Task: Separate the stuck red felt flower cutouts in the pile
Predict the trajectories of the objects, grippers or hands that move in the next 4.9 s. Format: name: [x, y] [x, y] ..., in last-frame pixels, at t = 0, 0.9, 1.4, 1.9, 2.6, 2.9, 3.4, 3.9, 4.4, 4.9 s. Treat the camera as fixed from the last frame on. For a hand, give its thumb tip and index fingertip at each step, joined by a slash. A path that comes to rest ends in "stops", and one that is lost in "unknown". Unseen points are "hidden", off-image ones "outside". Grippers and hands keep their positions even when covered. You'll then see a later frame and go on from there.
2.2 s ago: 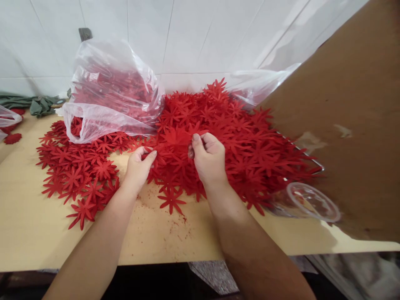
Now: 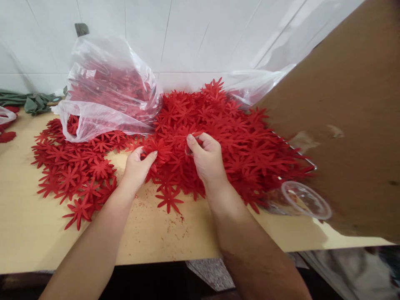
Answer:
left hand: [158, 152]/[156, 150] [162, 153]/[159, 150] [162, 151]/[157, 154] [159, 152]/[155, 156] [162, 152]/[158, 154] [157, 148]/[154, 156] [158, 151]/[156, 155] [156, 153]/[158, 147] [158, 151]/[158, 152] [159, 157]/[162, 157]
right hand: [187, 133]/[190, 144] [164, 148]/[164, 155] [164, 149]/[166, 152] [192, 134]/[206, 126] [165, 148]/[164, 152] [181, 137]/[180, 144] [175, 143]/[174, 137] [208, 127]/[201, 135] [164, 151]/[163, 144] [189, 137]/[192, 138]

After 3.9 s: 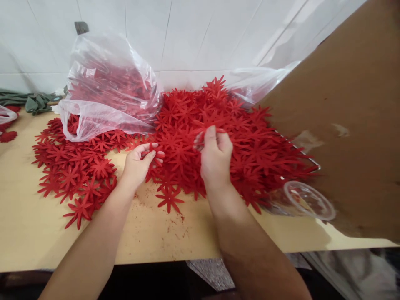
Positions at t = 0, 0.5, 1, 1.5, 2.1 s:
clump of red felt flower cutouts: hidden hidden [161, 168] [161, 168] [160, 158]
left hand: [156, 152]/[157, 146] [158, 150]/[157, 151] [159, 156]/[162, 156] [150, 158]/[149, 148] [170, 169]/[171, 162]
right hand: [209, 127]/[201, 134] [163, 151]/[163, 143] [189, 137]/[192, 137] [184, 149]/[203, 132] [175, 169]/[171, 153]

